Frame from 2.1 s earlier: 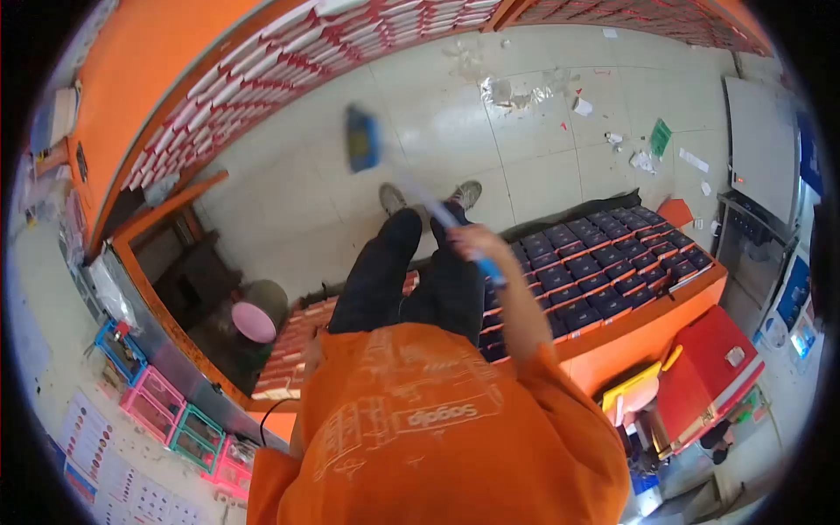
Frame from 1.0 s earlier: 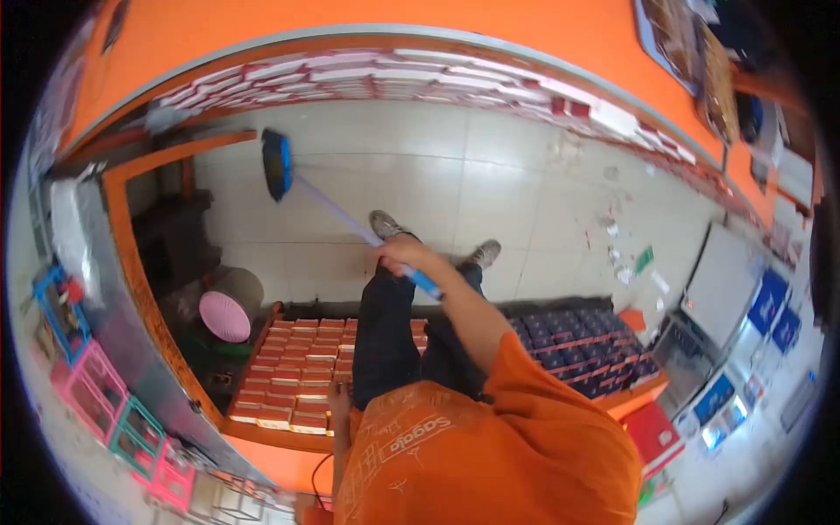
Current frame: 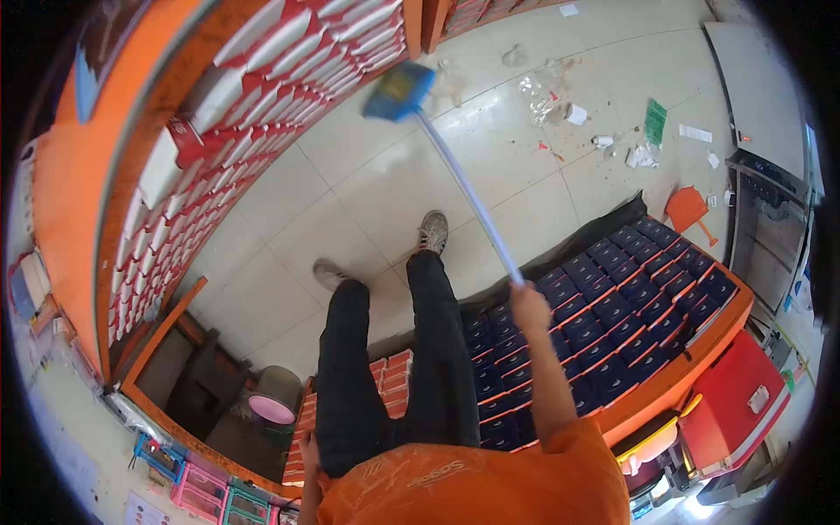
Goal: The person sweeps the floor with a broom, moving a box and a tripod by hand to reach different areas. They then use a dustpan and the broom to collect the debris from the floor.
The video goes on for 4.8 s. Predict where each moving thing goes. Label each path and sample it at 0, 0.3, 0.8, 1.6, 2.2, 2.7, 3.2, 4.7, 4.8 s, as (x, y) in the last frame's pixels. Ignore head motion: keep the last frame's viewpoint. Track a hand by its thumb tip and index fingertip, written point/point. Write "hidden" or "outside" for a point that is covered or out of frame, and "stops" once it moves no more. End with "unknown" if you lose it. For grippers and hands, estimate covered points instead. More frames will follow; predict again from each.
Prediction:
blue broom with long pale handle: (457, 171) (601, 207) (545, 245) (390, 441) (382, 359) (477, 272) (554, 299) (713, 301) (710, 332)
left hand: (313, 433)/(317, 431) (322, 408)/(324, 404) (283, 370)/(289, 366) (297, 302)/(298, 302) (309, 261)/(310, 259) (327, 220)/(316, 212) (345, 234)/(346, 230) (437, 294)/(436, 290) (421, 314)/(420, 310)
right hand: (514, 285)/(524, 291) (638, 321)/(646, 330) (606, 328)/(616, 332) (317, 494)/(313, 491) (376, 321)/(374, 324) (444, 257)/(450, 268) (458, 366)/(459, 366) (654, 372)/(647, 376) (640, 437)/(633, 435)

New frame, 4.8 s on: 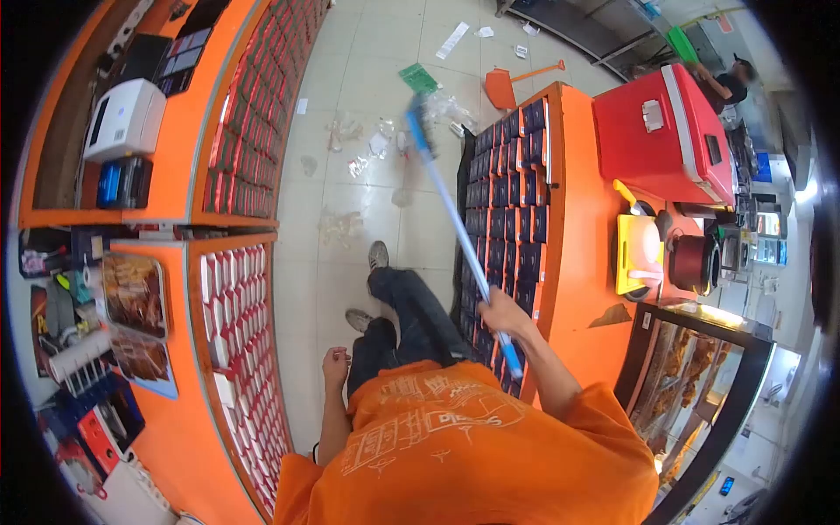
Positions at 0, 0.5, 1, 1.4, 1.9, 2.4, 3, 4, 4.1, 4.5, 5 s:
blue broom with long pale handle: (449, 207) (396, 255) (454, 166) (395, 266) (445, 182) (335, 245) (293, 239) (250, 230) (256, 229) (261, 236) (200, 215)
left hand: (342, 352)/(344, 351) (389, 393)/(389, 391) (417, 377)/(417, 375) (416, 375)/(416, 374) (416, 371)/(416, 368) (402, 357)/(401, 354) (334, 236)/(338, 240) (273, 221)/(280, 223) (281, 218)/(287, 219) (294, 221)/(301, 220) (222, 203)/(217, 206)
right hand: (485, 298)/(488, 299) (439, 265)/(439, 270) (503, 215)/(509, 214) (439, 270)/(447, 271) (496, 223)/(499, 216) (379, 247)/(387, 248) (379, 228)/(387, 218) (287, 231)/(299, 228) (294, 231)/(305, 226) (315, 240)/(312, 232) (162, 179)/(182, 196)

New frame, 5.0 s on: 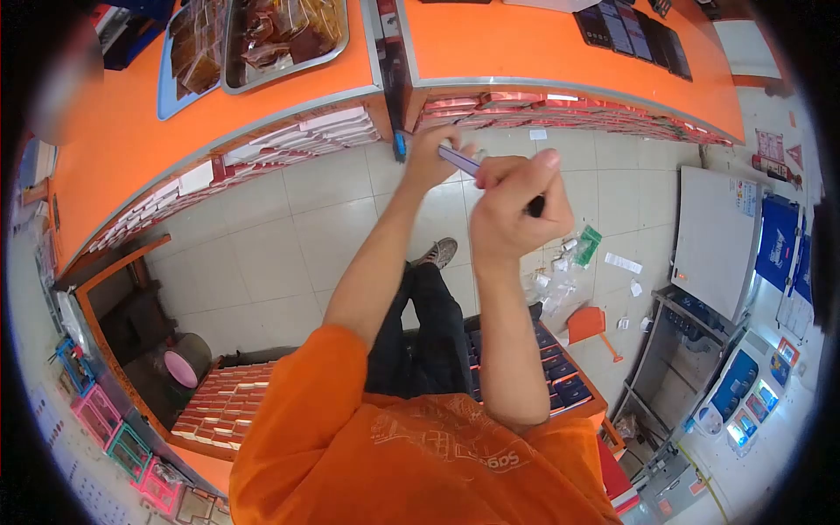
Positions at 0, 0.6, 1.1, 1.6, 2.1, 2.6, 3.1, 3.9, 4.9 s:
blue broom with long pale handle: (455, 157) (460, 270) (450, 203) (451, 212) (380, 233) (553, 246) (409, 314) (484, 339) (396, 403)
left hand: (460, 152)/(454, 145) (470, 262)/(462, 264) (452, 201)/(444, 203) (455, 209)/(447, 210) (425, 252)/(421, 248) (568, 284)/(562, 281) (436, 344)/(433, 335) (296, 353)/(298, 352) (272, 291)/(272, 291)
right hand: (559, 153)/(516, 181) (504, 285)/(490, 300) (499, 216)/(481, 238) (504, 248)/(487, 267) (517, 262)/(506, 287) (608, 329)/(593, 339) (441, 354)/(451, 364) (473, 405)/(473, 411) (372, 447)/(367, 451)

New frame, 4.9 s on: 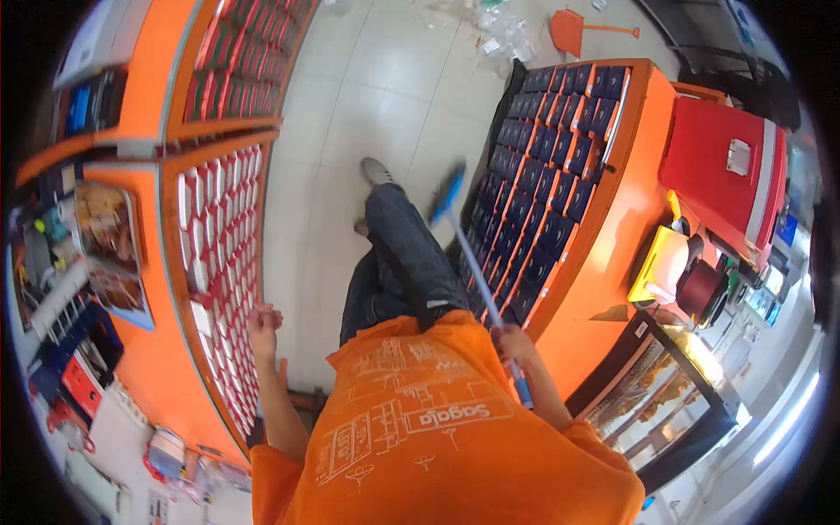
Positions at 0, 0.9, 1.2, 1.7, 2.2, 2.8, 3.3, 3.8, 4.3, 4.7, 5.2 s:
blue broom with long pale handle: (472, 265) (552, 20) outside (384, 9) outside outside outside outside outside outside outside
left hand: (268, 310)/(273, 309) (283, 182)/(287, 185) (331, 31)/(336, 34) (415, 31)/(396, 32) (407, 8)/(388, 11) (433, 17)/(416, 15) (438, 20)/(422, 18) (438, 31)/(421, 28) (416, 29)/(401, 25) (450, 15)/(433, 15) outside
right hand: (497, 322)/(496, 330) (570, 66)/(573, 79) (595, 31)/(607, 44) outside outside outside outside outside outside/(381, 4) outside outside

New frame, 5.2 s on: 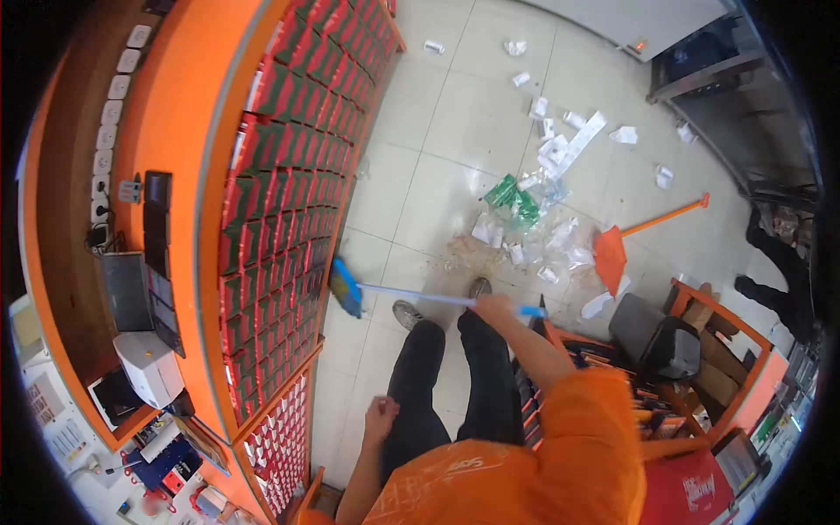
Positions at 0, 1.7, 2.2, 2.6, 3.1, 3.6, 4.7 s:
blue broom with long pale handle: (420, 295) (561, 21) (509, 9) outside outside outside outside
small red cardboard box: hidden (384, 10) (384, 10) outside outside (217, 25) outside
left hand: (392, 403)/(392, 403) outside outside unknown
right hand: (475, 309)/(485, 305) (646, 47)/(667, 73) outside unknown

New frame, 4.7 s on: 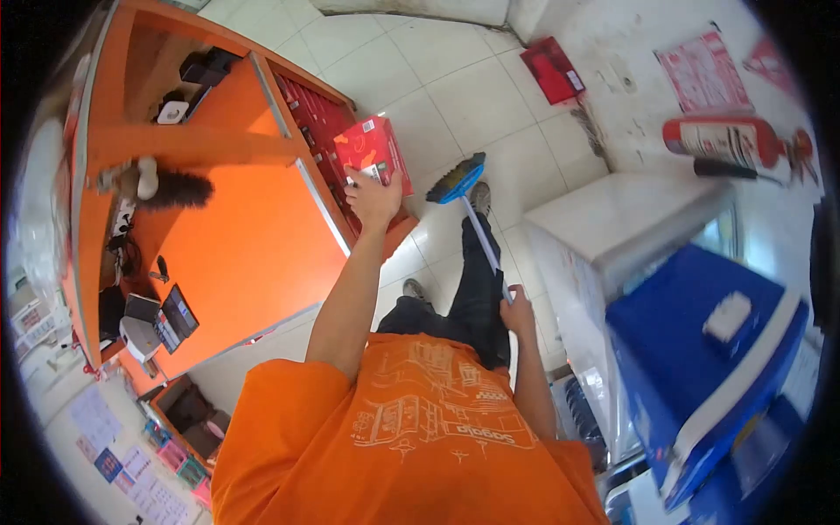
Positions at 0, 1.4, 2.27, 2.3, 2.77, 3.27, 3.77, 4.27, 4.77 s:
blue broom with long pale handle: (483, 243) (430, 43) hidden hidden hidden hidden (164, 9) (110, 96) (89, 147)
small red cardboard box: (373, 155) (290, 109) hidden hidden hidden hidden hidden hidden hidden
left hand: (397, 175)/(344, 169) (305, 76)/(295, 60) outside outside unknown
right hand: (506, 301)/(514, 291) (458, 67)/(466, 70) unknown

